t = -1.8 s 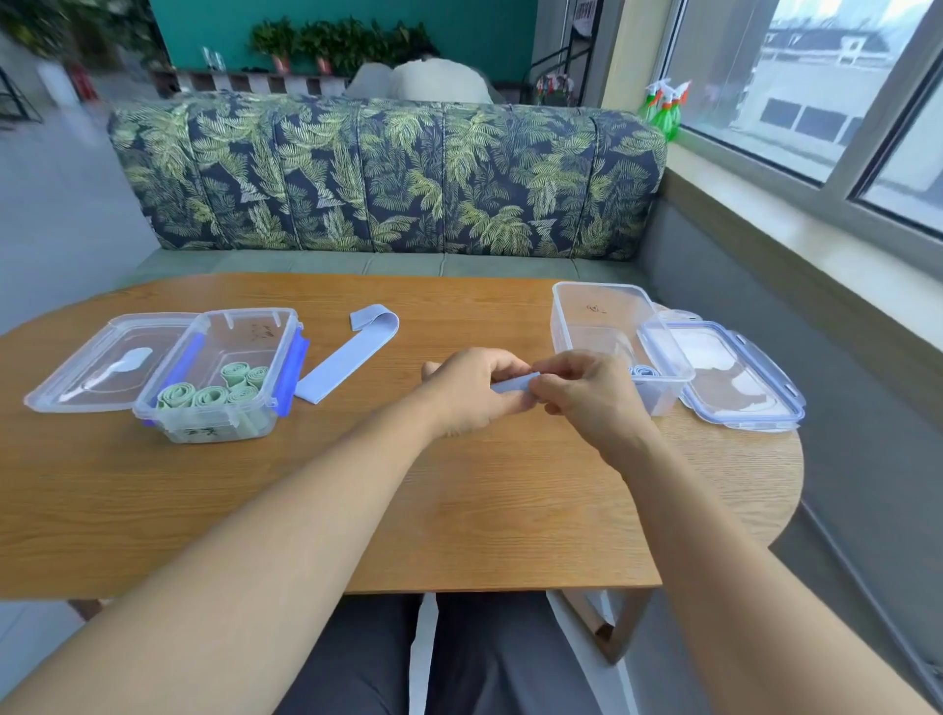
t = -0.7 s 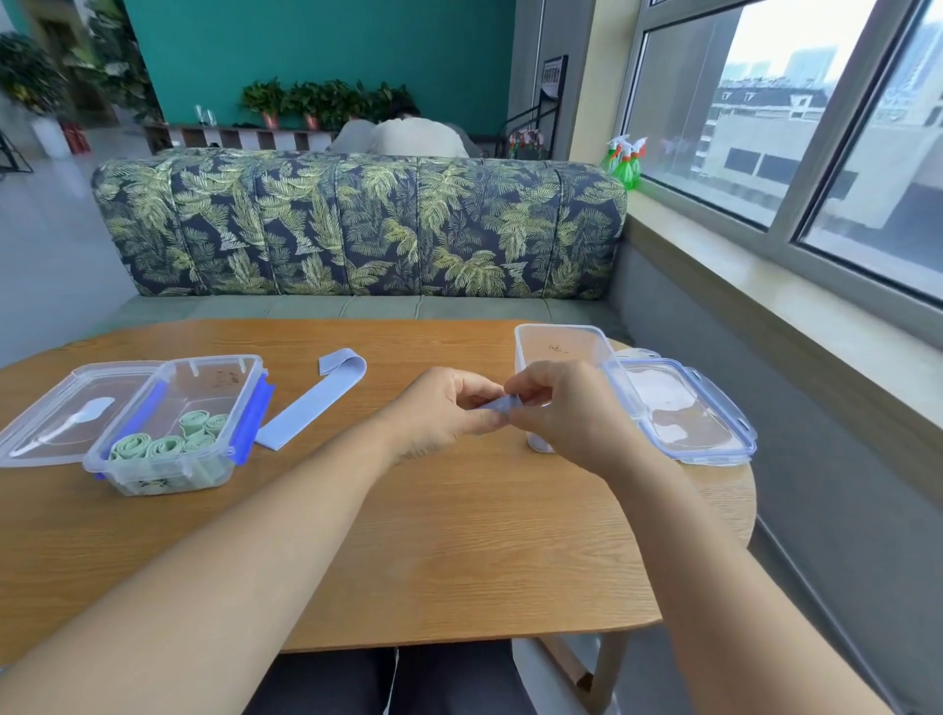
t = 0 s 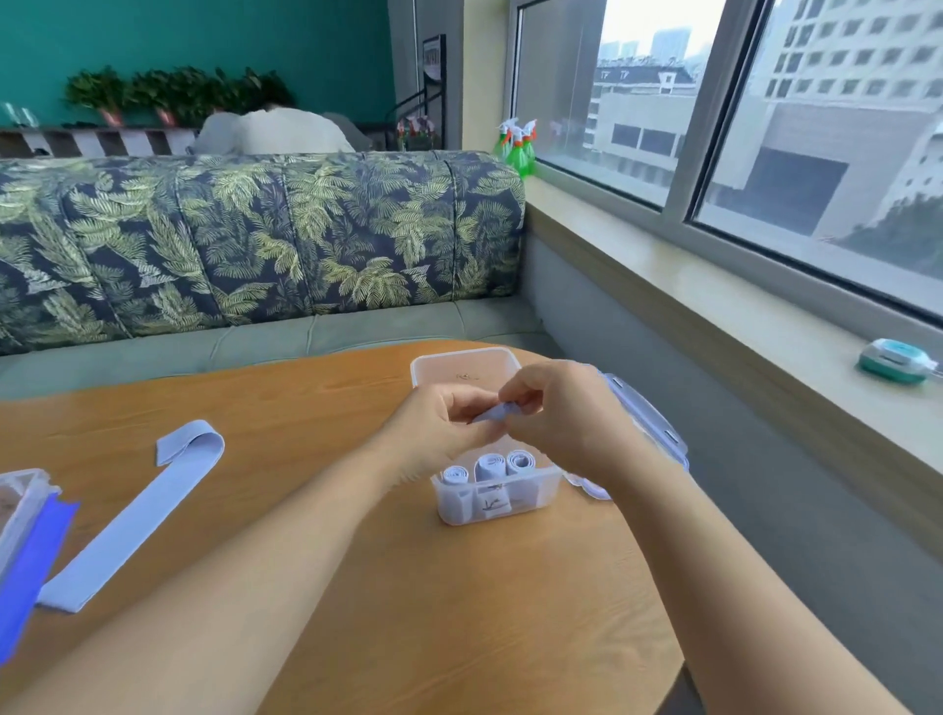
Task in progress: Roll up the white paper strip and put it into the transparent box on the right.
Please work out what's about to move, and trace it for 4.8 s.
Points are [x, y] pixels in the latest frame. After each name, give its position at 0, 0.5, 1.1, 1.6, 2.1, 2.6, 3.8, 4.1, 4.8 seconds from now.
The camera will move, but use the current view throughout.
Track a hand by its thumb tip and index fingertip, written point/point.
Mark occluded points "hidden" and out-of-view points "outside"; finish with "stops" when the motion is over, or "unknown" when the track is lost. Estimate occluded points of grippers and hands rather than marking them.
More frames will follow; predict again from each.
pale blue-white paper roll: [497, 411] [548, 416] [527, 427] [536, 457] stops
left hand: [505, 424]/[514, 409] [512, 428]/[515, 432] [510, 443]/[520, 451] [513, 448]/[520, 459] [523, 447]/[524, 451] [535, 436]/[530, 448] [514, 407]/[512, 422] [469, 395]/[472, 402] [180, 524]/[205, 516]
right hand: [512, 412]/[500, 403] [563, 413]/[572, 403] [532, 423]/[534, 405] [534, 439]/[527, 433] [531, 456]/[520, 444] [538, 442]/[526, 438] [562, 411]/[522, 415] [510, 394]/[485, 397] [294, 483]/[261, 484]

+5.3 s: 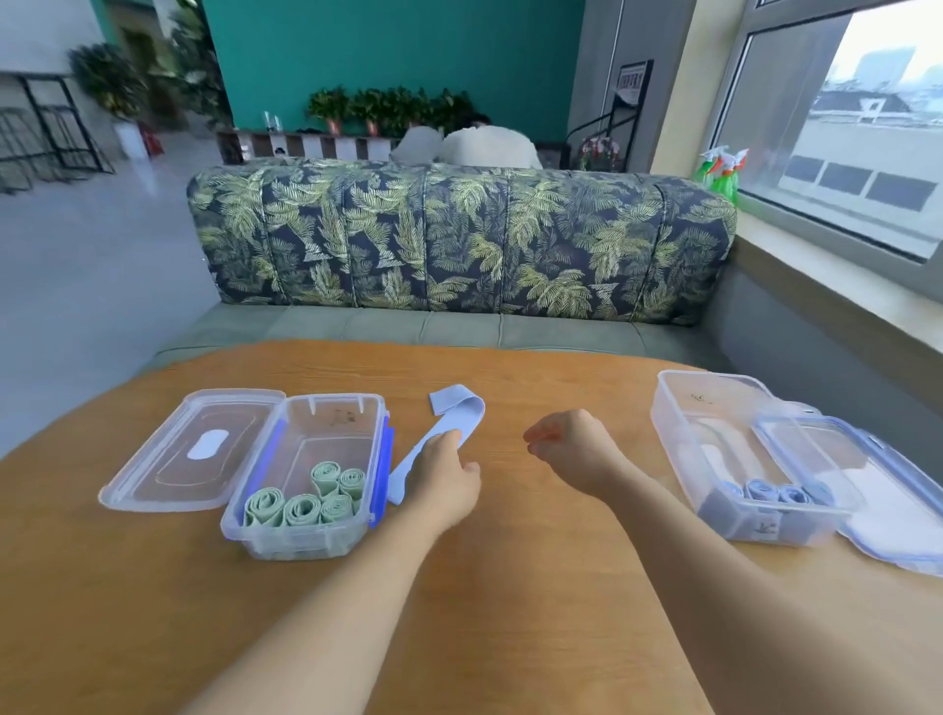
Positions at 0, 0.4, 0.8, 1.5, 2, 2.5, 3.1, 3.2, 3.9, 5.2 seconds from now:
pale blue-white paper strip: [446, 427] [459, 420] [487, 424] [593, 463] [588, 460] [612, 533] [558, 526] [565, 532] [565, 532] [580, 547]
left hand: [470, 458]/[462, 438] [457, 431]/[446, 408] [453, 436]/[444, 410] [573, 421]/[565, 376] [570, 386]/[563, 408] [587, 443]/[620, 493] [529, 515]/[506, 469] [521, 521]/[497, 473] [537, 523]/[508, 491] [590, 651]/[586, 645]
right hand: [543, 446]/[525, 440] [493, 416]/[483, 405] [514, 381]/[503, 377] [620, 387]/[596, 398] [611, 419]/[593, 408] [599, 414]/[595, 408] [574, 452]/[579, 435] [586, 465]/[591, 448] [592, 493]/[586, 470] [603, 673]/[594, 680]

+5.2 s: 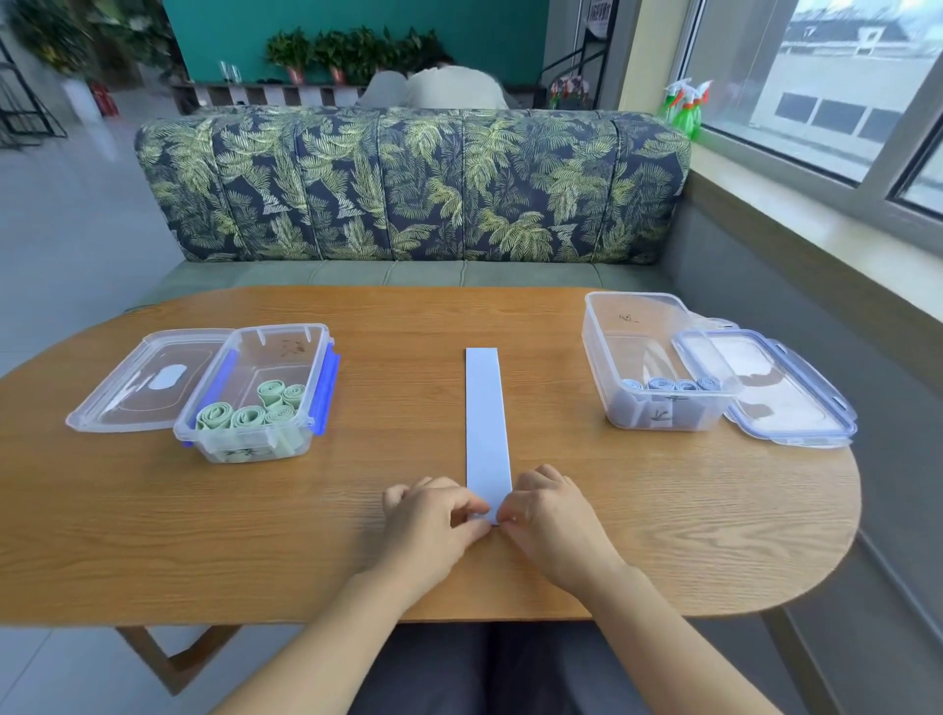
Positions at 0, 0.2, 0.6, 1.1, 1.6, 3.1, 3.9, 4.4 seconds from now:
left hand: [493, 510]/[491, 507] [496, 504]/[490, 506] [498, 512]/[492, 508] [487, 493]/[488, 507] [489, 491]/[480, 494] [490, 510]/[485, 515] [489, 492]/[482, 502] [490, 487]/[474, 487]
right hand: [504, 527]/[498, 533] [503, 524]/[500, 530] [502, 511]/[497, 517] [510, 501]/[502, 506] [502, 508]/[513, 506] [506, 507]/[509, 523] [509, 501]/[503, 509] [505, 502]/[517, 502]

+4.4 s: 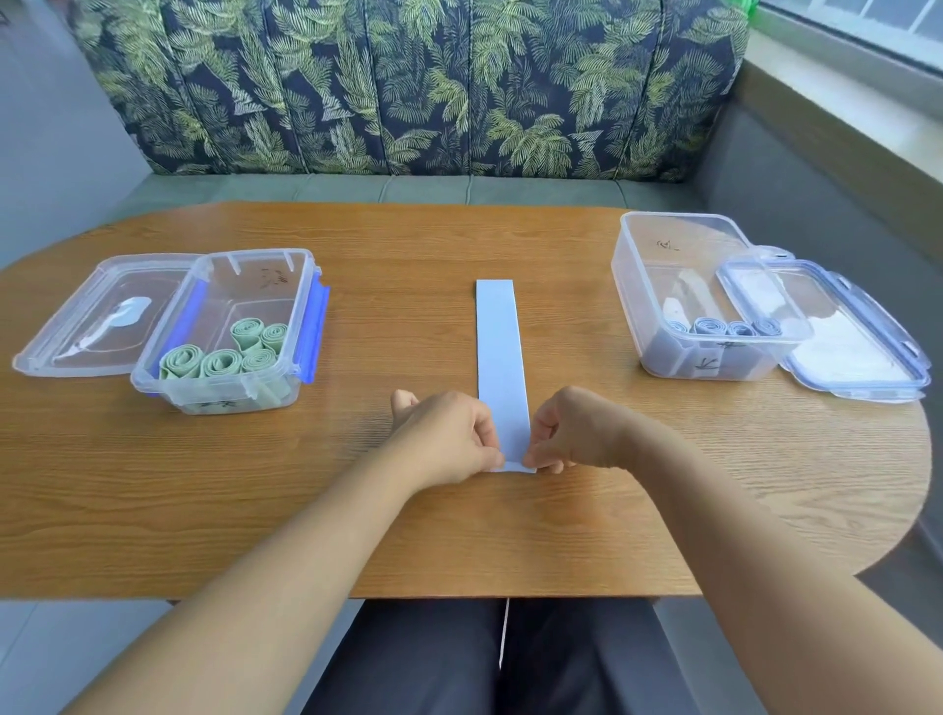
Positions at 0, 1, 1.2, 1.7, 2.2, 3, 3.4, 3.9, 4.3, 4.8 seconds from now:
left hand: [507, 445]/[489, 445] [508, 463]/[521, 460] [503, 459]/[518, 453] [498, 438]/[492, 450] [504, 426]/[499, 435] [507, 436]/[514, 433] [500, 431]/[508, 423] [499, 414]/[505, 430] [481, 429]/[483, 443] [486, 441]/[480, 465]
right hand: [524, 462]/[538, 463] [526, 458]/[523, 471] [527, 457]/[523, 474] [528, 449]/[518, 452] [529, 449]/[533, 450] [525, 460]/[517, 450] [522, 426]/[512, 432] [523, 431]/[532, 444] [524, 428]/[534, 439] [529, 446]/[551, 468]

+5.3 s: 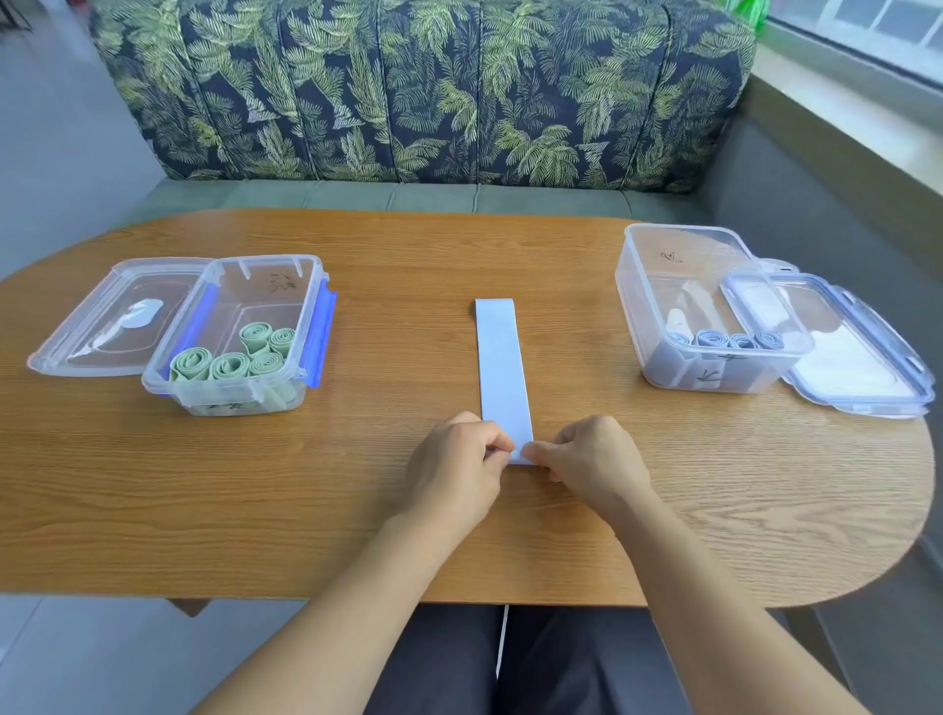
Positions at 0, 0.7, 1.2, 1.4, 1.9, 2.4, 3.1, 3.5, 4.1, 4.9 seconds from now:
pale blue-white paper strip: [502, 380] [503, 376] [503, 375] [498, 386] [507, 393] [505, 389] [505, 384] [504, 380] [505, 378] [520, 426]
left hand: [503, 444]/[512, 447] [499, 427]/[500, 444] [488, 439]/[484, 434] [490, 450]/[494, 458] [487, 445]/[488, 456] [484, 437]/[485, 448] [480, 436]/[477, 422] [485, 424]/[484, 436] [486, 412]/[483, 416] [496, 466]/[491, 453]
right hand: [529, 447]/[553, 468] [527, 434]/[545, 458] [529, 432]/[549, 452] [531, 447]/[550, 470] [532, 447]/[549, 470] [527, 438]/[545, 466] [523, 425]/[547, 455] [526, 412]/[557, 447] [527, 424]/[533, 440] [541, 476]/[552, 504]

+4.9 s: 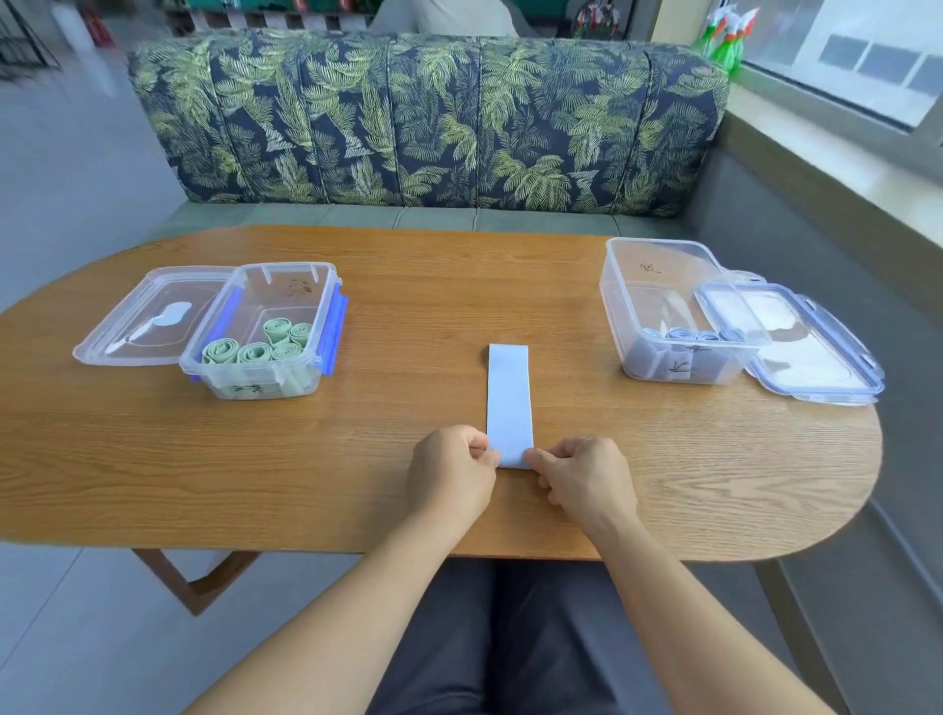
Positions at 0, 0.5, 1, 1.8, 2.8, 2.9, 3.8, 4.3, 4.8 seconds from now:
left hand: [489, 441]/[484, 432] [498, 434]/[487, 435] [501, 422]/[490, 432] [479, 433]/[478, 423] [499, 423]/[495, 437] [504, 432]/[498, 445] [505, 432]/[498, 429] [507, 415]/[499, 426] [510, 419]/[499, 427]
right hand: [528, 450]/[538, 475] [529, 434]/[540, 465] [531, 432]/[535, 455] [525, 418]/[537, 444] [539, 430]/[537, 452] [545, 440]/[543, 463] [544, 421]/[550, 453] [544, 427]/[541, 448] [544, 430]/[540, 441]

